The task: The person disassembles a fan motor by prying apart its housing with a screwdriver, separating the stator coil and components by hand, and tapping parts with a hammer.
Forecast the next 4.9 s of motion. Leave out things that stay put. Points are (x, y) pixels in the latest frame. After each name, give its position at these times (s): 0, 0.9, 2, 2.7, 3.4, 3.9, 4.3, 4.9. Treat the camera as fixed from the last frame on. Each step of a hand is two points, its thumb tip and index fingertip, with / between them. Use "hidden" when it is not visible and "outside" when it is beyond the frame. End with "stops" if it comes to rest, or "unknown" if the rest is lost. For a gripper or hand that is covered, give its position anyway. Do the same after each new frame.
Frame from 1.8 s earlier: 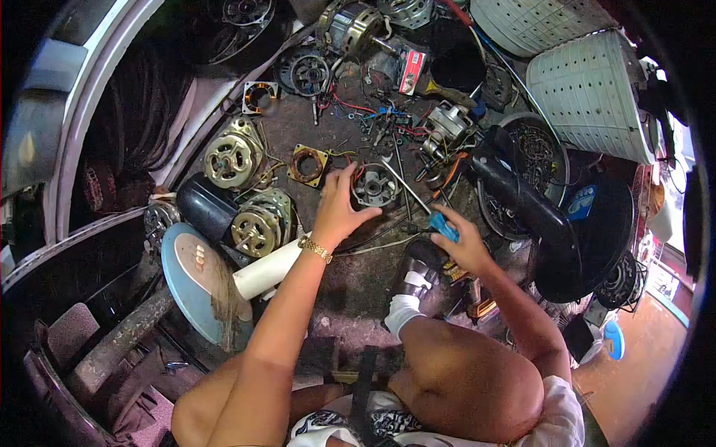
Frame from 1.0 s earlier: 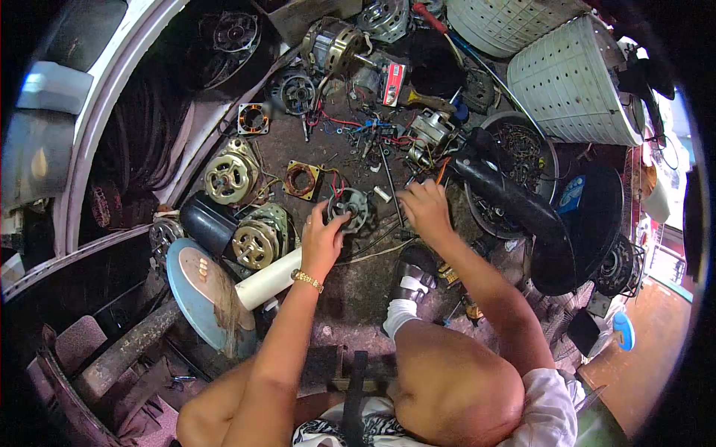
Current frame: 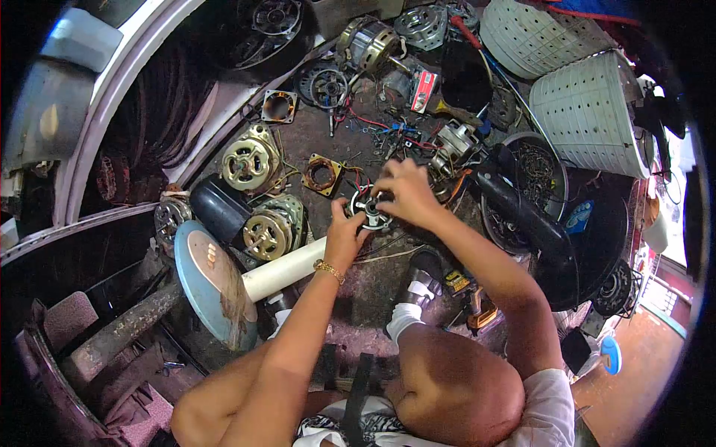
round silver motor end housing: (370, 209) (373, 207) (384, 198) (382, 200) (378, 203) (378, 201) (380, 197) (383, 197)
left hand: (367, 231)/(363, 218) (372, 231)/(365, 219) (365, 190)/(360, 186) (369, 195)/(355, 182) (366, 205)/(361, 185) (375, 198)/(355, 182) (379, 195)/(355, 177) (372, 187)/(343, 175)
right hand: (385, 209)/(379, 195) (376, 205)/(378, 199) (394, 179)/(392, 174) (390, 196)/(387, 186) (390, 196)/(380, 188) (416, 222)/(419, 213) (467, 275)/(474, 270) (515, 307)/(522, 302)

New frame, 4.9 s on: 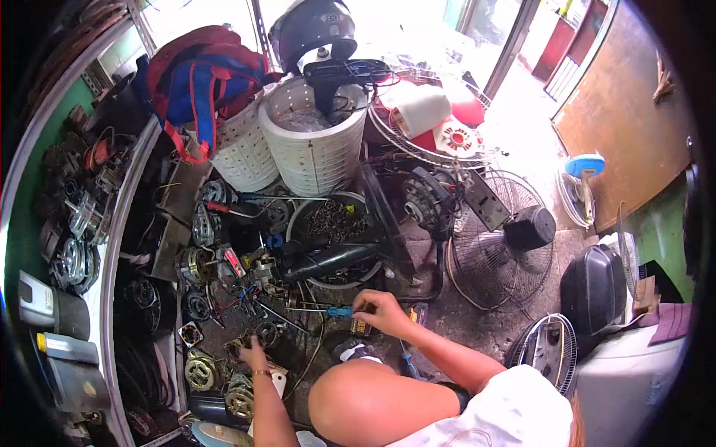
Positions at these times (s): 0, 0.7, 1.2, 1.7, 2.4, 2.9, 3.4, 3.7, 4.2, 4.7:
small metal bearing retainer: hidden (264, 346) (242, 390) (237, 386) (259, 360) (263, 369) hidden hidden hidden hidden
wire fan guard with red blade and white covers: (431, 117) (431, 117) (436, 117) (529, 137) (573, 306) (563, 294) (545, 279) stops
long grey metal bracket: (488, 201) (488, 201) (488, 201) (488, 201) (488, 201) (488, 201) (488, 201) (488, 201) (478, 176) (480, 168)
left hand: (255, 335)/(243, 342) (250, 341)/(255, 337) (233, 387)/(233, 383) (229, 385)/(233, 382) (246, 354)/(243, 349) (252, 363)/(252, 360) (282, 382)/(282, 379) (288, 385)/(287, 383) (286, 378)/(286, 378) (284, 379)/(285, 378)
right hand: (355, 318)/(357, 310) (443, 251)/(443, 239) (478, 152)/(468, 149) (557, 193)/(547, 188) (578, 359)/(580, 345) (579, 343)/(575, 343) (518, 157)/(515, 145) (432, 171)/(421, 153) (447, 152)/(436, 141) (449, 144)/(440, 134)

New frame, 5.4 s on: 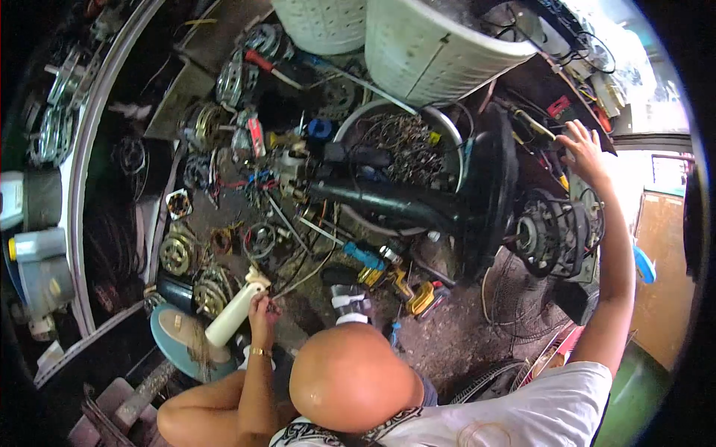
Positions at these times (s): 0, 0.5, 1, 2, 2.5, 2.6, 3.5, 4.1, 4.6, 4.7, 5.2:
long grey metal bracket: (586, 223) (579, 205) (579, 205) (579, 205) (579, 205) (579, 205) (622, 211) (612, 182) (606, 185) stops
left hand: (266, 297)/(267, 292) (270, 309)/(271, 305) (273, 304)/(274, 298) (285, 294)/(286, 289) (277, 283)/(277, 279) (277, 282)/(277, 278) (260, 285)/(258, 280) (249, 305)/(244, 299) (243, 309)/(244, 304) (244, 308)/(244, 303) (233, 308)/(232, 305)
right hand: (571, 163)/(562, 137) (629, 232)/(631, 222) (382, 329)/(399, 327) (393, 279)/(384, 257) (637, 322)/(623, 303) (671, 228)/(652, 216) (616, 177)/(629, 142) (577, 147)/(576, 125) (558, 139)/(559, 140) (557, 139)/(554, 138) (580, 153)/(576, 133)

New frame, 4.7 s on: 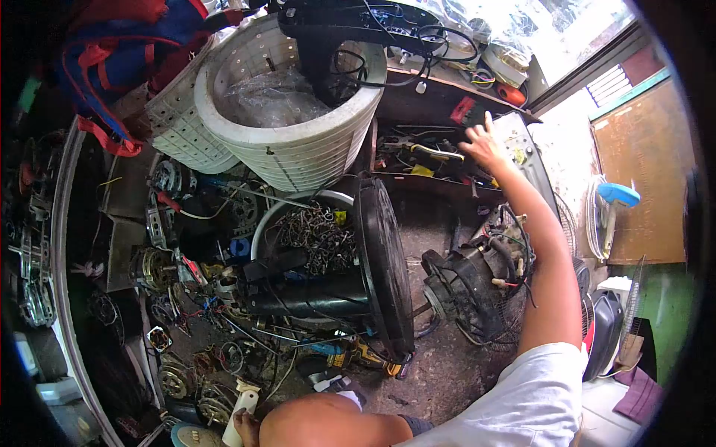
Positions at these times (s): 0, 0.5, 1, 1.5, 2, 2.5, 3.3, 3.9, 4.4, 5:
claw hammer with red and black handle: hidden hidden hidden hidden hidden hidden hidden hidden (466, 127) (540, 69)
left hand: (245, 412)/(244, 408) (237, 414)/(236, 411) (234, 412)/(232, 406) (239, 413)/(238, 410) (239, 414)/(238, 412) (234, 416)/(236, 415) (231, 418)/(231, 416) (232, 425)/(231, 421) (223, 432)/(222, 429) (211, 441)/(206, 431)
right hand: (468, 147)/(466, 147) (498, 148)/(484, 131) (495, 165)/(481, 142) (451, 145)/(449, 137) (463, 159)/(463, 148) (463, 154)/(463, 152) (463, 126)/(454, 116) (451, 157)/(442, 136) (467, 123)/(462, 116) (570, 31)/(564, 8)

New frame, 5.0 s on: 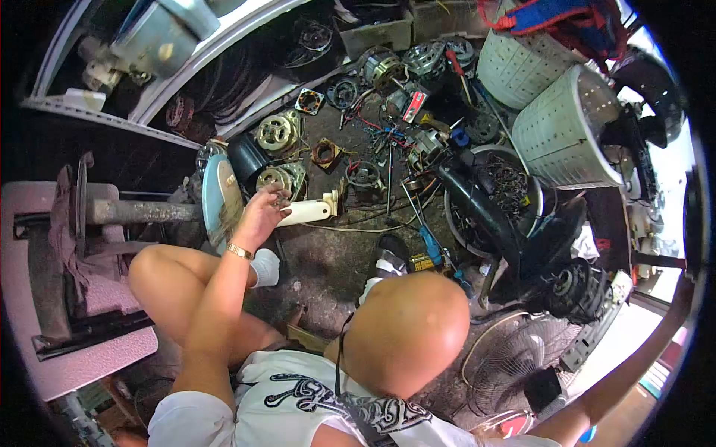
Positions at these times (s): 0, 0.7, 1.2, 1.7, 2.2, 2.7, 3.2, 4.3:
claw hammer with red and black handle: (666, 261) hidden hidden hidden hidden hidden (617, 361) hidden
black sandal: (390, 257) (390, 257) (365, 258) (367, 257) (349, 202) (378, 224) (367, 248) (383, 228)
left hand: (273, 194)/(280, 184) (219, 243)/(221, 234) (339, 262)/(338, 265) (330, 237)/(336, 251) (295, 188)/(296, 190) (327, 230)/(324, 230) (346, 289)/(341, 283) (356, 300)/(360, 292)

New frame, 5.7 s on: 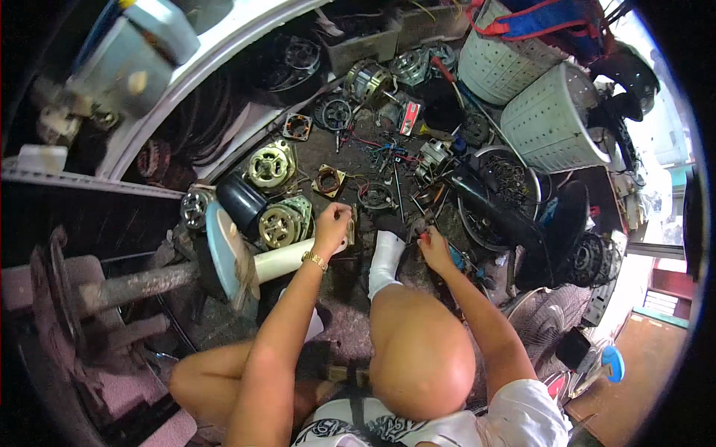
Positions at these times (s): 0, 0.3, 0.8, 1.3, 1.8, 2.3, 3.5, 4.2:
round silver motor end housing: (377, 197) (377, 197) (377, 197) (377, 197) (373, 205) (375, 206) (371, 208) (375, 212)
small metal bearing retainer: (339, 213) (350, 195) (371, 202) (359, 179) hidden hidden hidden hidden
left hand: (349, 213)/(350, 210) (343, 188)/(352, 184) (346, 182)/(371, 187) (359, 178)/(353, 177) (365, 211)/(358, 190) (366, 210)/(359, 195) (366, 210)/(361, 193) (338, 184)/(328, 167)
right hand: (419, 240)/(424, 232) (416, 247)/(422, 236) (385, 210)/(383, 189) (389, 192)/(392, 178) (385, 211)/(382, 195) (379, 213)/(374, 200) (372, 208)/(380, 206) (375, 210)/(382, 201)

